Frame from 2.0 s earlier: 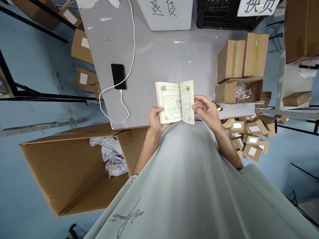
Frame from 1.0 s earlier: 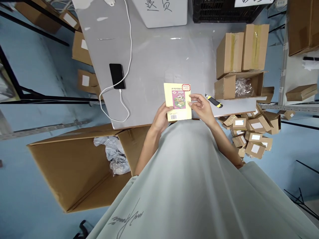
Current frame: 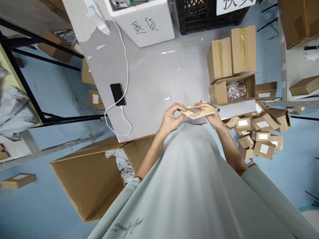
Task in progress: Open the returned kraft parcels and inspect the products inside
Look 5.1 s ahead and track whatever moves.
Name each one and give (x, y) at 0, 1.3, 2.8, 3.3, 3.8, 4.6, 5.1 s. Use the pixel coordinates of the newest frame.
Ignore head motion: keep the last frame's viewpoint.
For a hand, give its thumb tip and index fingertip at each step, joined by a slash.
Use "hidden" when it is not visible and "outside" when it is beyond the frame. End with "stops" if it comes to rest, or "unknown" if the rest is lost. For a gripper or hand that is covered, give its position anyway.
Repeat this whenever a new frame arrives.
small pink and yellow book: (198, 112) outside stops
open kraft box with plastic wrap: (233, 90) (233, 90) (243, 113) (275, 130) (311, 155) hidden hidden
left hand: (188, 113)/(185, 112) (212, 45)/(207, 38) (225, 110)/(227, 101) (253, 119)/(261, 111) (298, 138)/(308, 134) (240, 102)/(237, 98) (207, 96)/(207, 91)
right hand: (197, 111)/(197, 109) (243, 23)/(240, 26) (251, 127)/(250, 125) (271, 144)/(265, 140) (293, 165)/(287, 161) (280, 124)/(272, 122) (238, 92)/(235, 91)

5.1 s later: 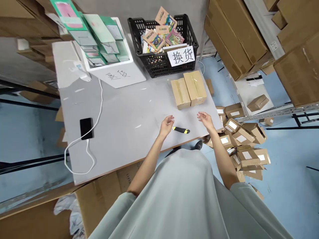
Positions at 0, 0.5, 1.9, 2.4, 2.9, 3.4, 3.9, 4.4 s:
small taped kraft parcel: (180, 93) (180, 92) (194, 116) (194, 101) (171, 108) (146, 132) (147, 127) (146, 127)
left hand: (173, 121)/(173, 116) (181, 107)/(178, 103) (184, 128)/(177, 113) (189, 112)/(182, 97) (168, 122)/(155, 108) (139, 142)/(127, 131) (136, 138)/(135, 130) (141, 140)/(140, 136)
right hand: (197, 114)/(198, 113) (186, 103)/(189, 103) (199, 117)/(202, 111) unknown

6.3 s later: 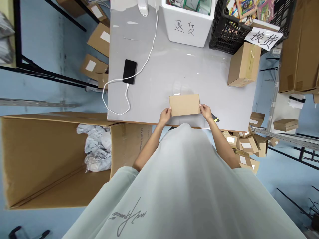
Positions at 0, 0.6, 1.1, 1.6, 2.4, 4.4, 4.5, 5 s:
small taped kraft parcel: (185, 105) (184, 109) (186, 107) (195, 106) (190, 106) (190, 104) (190, 105) (184, 101)
left hand: (173, 107)/(173, 110) (171, 113)/(169, 108) (173, 111)/(172, 107) (181, 111)/(177, 105) (184, 110)/(180, 104) (181, 106)/(180, 105) (180, 107)/(180, 106) (175, 104)/(171, 99)

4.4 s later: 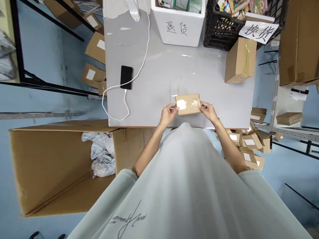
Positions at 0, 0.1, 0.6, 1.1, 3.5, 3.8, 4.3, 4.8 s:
small taped kraft parcel: (188, 104) (188, 105) (182, 102) (182, 102) (182, 103) (183, 104) (182, 104) (185, 105)
black and yellow utility knife: (213, 116) (213, 116) (213, 116) (208, 112) (189, 101) (206, 99) (187, 101) hidden
left hand: (179, 107)/(178, 106) (179, 108)/(179, 107) (173, 105)/(169, 100) (173, 107)/(166, 97) (174, 108)/(170, 96) (173, 108)/(169, 97) (174, 108)/(170, 97) (176, 108)/(173, 97)

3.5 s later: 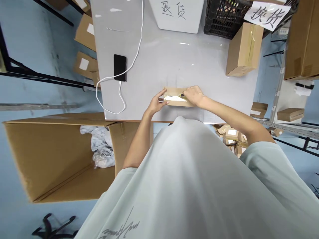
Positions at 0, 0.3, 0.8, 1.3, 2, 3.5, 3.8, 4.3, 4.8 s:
small taped kraft parcel: (178, 98) (180, 98) (179, 98) (182, 99) (188, 102) (178, 101) stops
black and yellow utility knife: (183, 96) (203, 93) (181, 97) hidden hidden (241, 106) (239, 106) (240, 107) (242, 108)
left hand: (170, 102)/(166, 90) (170, 102)/(165, 90) (170, 102)/(166, 90) (173, 103)/(170, 91) (182, 105)/(179, 93) (189, 102)/(190, 93) stops
right hand: (184, 99)/(186, 97) (197, 98)/(196, 97) (179, 99)/(178, 98) unknown

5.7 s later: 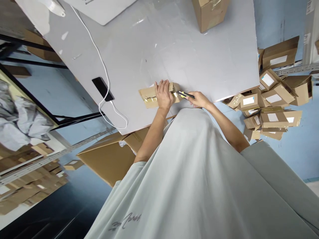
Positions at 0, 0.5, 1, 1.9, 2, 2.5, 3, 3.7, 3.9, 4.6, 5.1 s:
black and yellow utility knife: (187, 95) (186, 98) (185, 94) (185, 96) (186, 96) (195, 94) (183, 90) (186, 91) (181, 90) stops
left hand: (172, 90)/(170, 80) (171, 94)/(172, 93) (181, 102)/(173, 94) (179, 103)/(174, 95) (177, 103)/(175, 94) (169, 89)/(166, 89) (148, 88)/(143, 85) (167, 89)/(168, 80) stops
right hand: (185, 98)/(186, 100) (184, 99)/(184, 101) (183, 97)/(184, 99) (185, 100)/(187, 102) (188, 100)/(189, 101) (189, 92)/(194, 97) (177, 88)/(182, 91) (182, 91)/(185, 90) (177, 91)/(178, 90) stops

